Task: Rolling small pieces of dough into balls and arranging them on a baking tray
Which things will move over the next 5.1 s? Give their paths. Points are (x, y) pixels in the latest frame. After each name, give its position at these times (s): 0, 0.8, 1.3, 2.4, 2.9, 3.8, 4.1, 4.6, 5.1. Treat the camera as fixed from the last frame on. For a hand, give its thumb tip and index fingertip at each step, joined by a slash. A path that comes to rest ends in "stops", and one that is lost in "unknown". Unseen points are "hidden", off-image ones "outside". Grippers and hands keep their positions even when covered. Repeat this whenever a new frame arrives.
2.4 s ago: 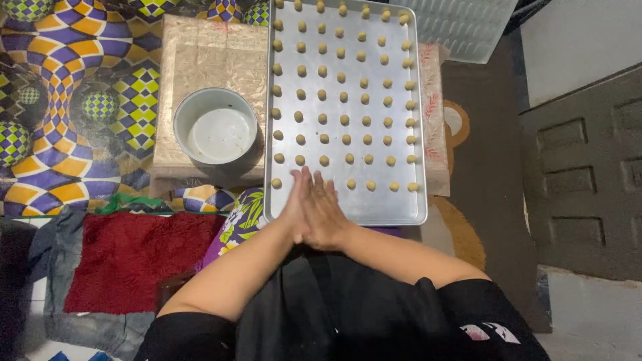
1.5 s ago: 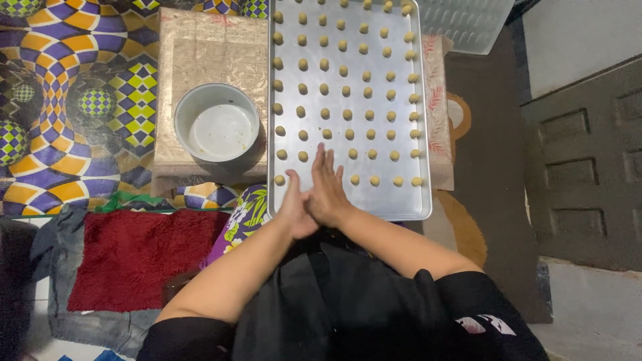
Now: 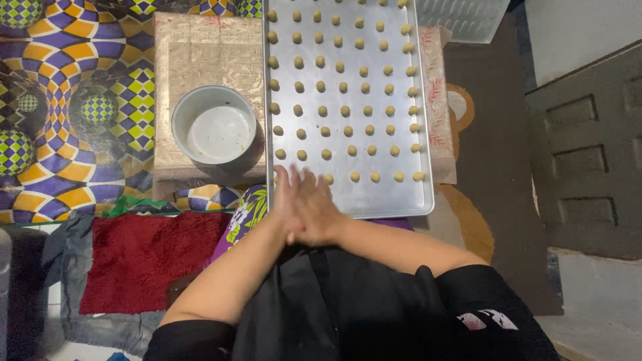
small yellow dough piece: hidden hidden hidden hidden (299, 199) (297, 204) (301, 197) (306, 186) (310, 179)
left hand: (272, 169)/(308, 171) (267, 162)/(305, 164) (264, 174)/(319, 176) (261, 174)/(303, 171) (263, 178)/(313, 177) (257, 175)/(304, 175) (258, 176)/(299, 179) (259, 159)/(268, 161) (283, 164)/(283, 166)
right hand: (285, 239)/(296, 172) (284, 227)/(298, 167) (288, 206)/(308, 154) (285, 229)/(296, 172) (288, 201)/(307, 154) (300, 217)/(300, 176) (301, 216)/(295, 206) (308, 192)/(308, 183) (317, 192)/(318, 184)

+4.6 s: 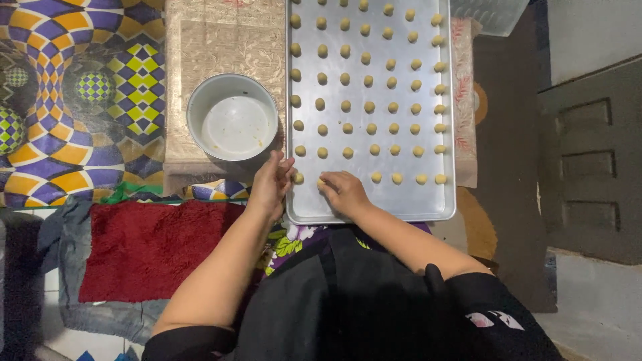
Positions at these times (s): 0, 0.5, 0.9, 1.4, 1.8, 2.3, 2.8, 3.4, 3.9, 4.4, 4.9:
left hand: (273, 150)/(280, 152) (297, 157)/(295, 157) (298, 157)/(295, 158) (265, 149)/(273, 154) (259, 146)/(267, 150) (268, 144)/(275, 148) (280, 147)/(285, 151) (294, 175)/(281, 163) (298, 180)/(295, 154) (288, 177)/(298, 158) (308, 182)/(303, 155)
right hand: (320, 186)/(321, 177) (329, 187)/(331, 179) (339, 199)/(339, 191) (307, 177)/(308, 172) (264, 135)/(252, 128) (254, 138)/(260, 135) (348, 170)/(348, 163) (376, 191)/(377, 181) (366, 176)/(366, 158) (368, 174)/(367, 154) (397, 175)/(400, 160)

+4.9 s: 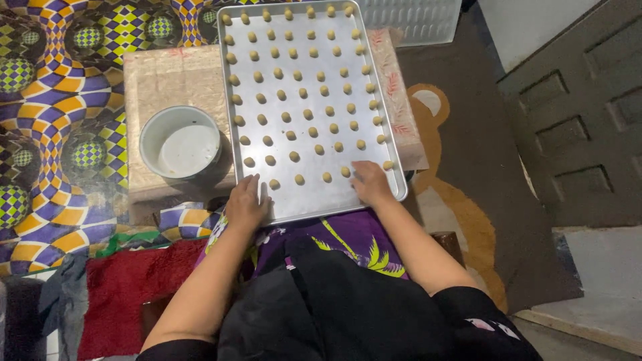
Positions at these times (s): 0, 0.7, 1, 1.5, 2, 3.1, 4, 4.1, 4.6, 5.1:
left hand: (268, 201)/(258, 177) (268, 197)/(252, 175) (284, 183)/(269, 169) (291, 144)/(314, 153) (290, 153)/(338, 160) (281, 208)/(313, 162) (272, 166)/(319, 164) (280, 163)/(324, 162) (271, 161)/(318, 156) (272, 167)/(319, 164)
right hand: (354, 179)/(352, 165) (370, 176)/(367, 157) (372, 181)/(367, 168) (373, 175)/(371, 164) (307, 193)/(303, 143) (298, 219)/(315, 161) (306, 228)/(315, 163) (315, 194)/(326, 143) (296, 210)/(314, 157) (294, 238)/(306, 171)

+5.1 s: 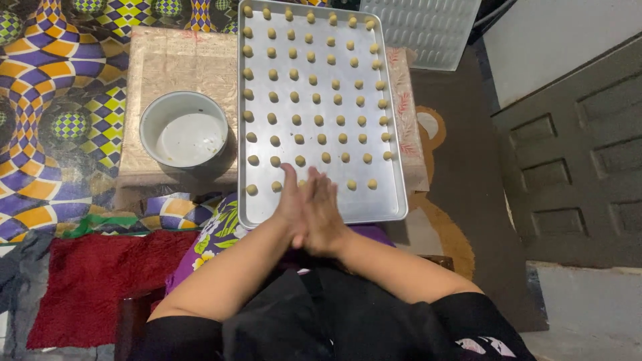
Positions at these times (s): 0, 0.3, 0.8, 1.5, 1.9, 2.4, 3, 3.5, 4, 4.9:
left hand: (279, 163)/(324, 167) (287, 163)/(328, 160) (270, 156)/(315, 160) (280, 167)/(323, 161) (286, 161)/(319, 161) (275, 157)/(315, 159) (287, 163)/(334, 162) (289, 158)/(333, 154) (279, 164)/(322, 162) (285, 172)/(344, 163)
right hand: (294, 239)/(313, 172) (296, 228)/(313, 169) (290, 237)/(298, 184) (294, 219)/(317, 166) (295, 217)/(317, 162) (296, 238)/(308, 174) (312, 181)/(340, 143) (294, 228)/(323, 167) (302, 239)/(313, 171) (310, 194)/(344, 148)

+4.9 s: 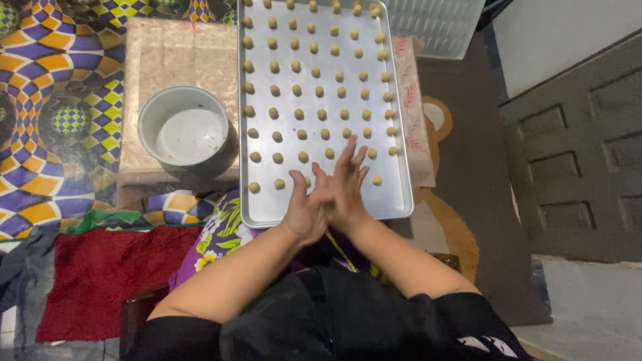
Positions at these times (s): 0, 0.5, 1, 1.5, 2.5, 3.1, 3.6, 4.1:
small yellow dough piece: hidden (313, 208) (326, 201) (355, 193) (395, 182) stops
left hand: (283, 171)/(344, 161) (285, 159)/(338, 149) (280, 165)/(332, 161) (339, 182)/(329, 173) (314, 181)/(327, 187) (320, 183)/(328, 187) (320, 178)/(330, 185) (294, 170)/(341, 181)
right hand: (309, 192)/(344, 145) (300, 219)/(332, 155) (323, 214)/(330, 191) (333, 220)/(332, 222) (396, 187)/(396, 183) (395, 188)/(392, 183) (368, 195)/(370, 186) (309, 210)/(312, 167)

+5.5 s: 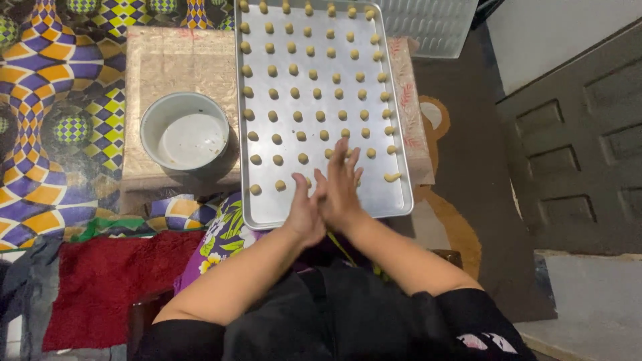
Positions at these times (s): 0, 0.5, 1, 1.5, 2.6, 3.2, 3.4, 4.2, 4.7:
small yellow dough piece: hidden hidden hidden hidden (316, 202) hidden hidden (379, 179) (376, 181)
left hand: (282, 167)/(324, 158) (281, 168)/(315, 160) (275, 164)/(326, 162) (285, 187)/(324, 161) (266, 171)/(323, 161) (318, 171)/(310, 161) (331, 175)/(318, 166) (286, 177)/(318, 182) (288, 177)/(317, 182)
right hand: (312, 184)/(336, 143) (300, 218)/(320, 162) (290, 213)/(320, 158) (318, 192)/(344, 145) (320, 207)/(338, 146) (322, 215)/(318, 219) (325, 214)/(327, 219) (382, 183)/(380, 177) (378, 184)/(376, 180)

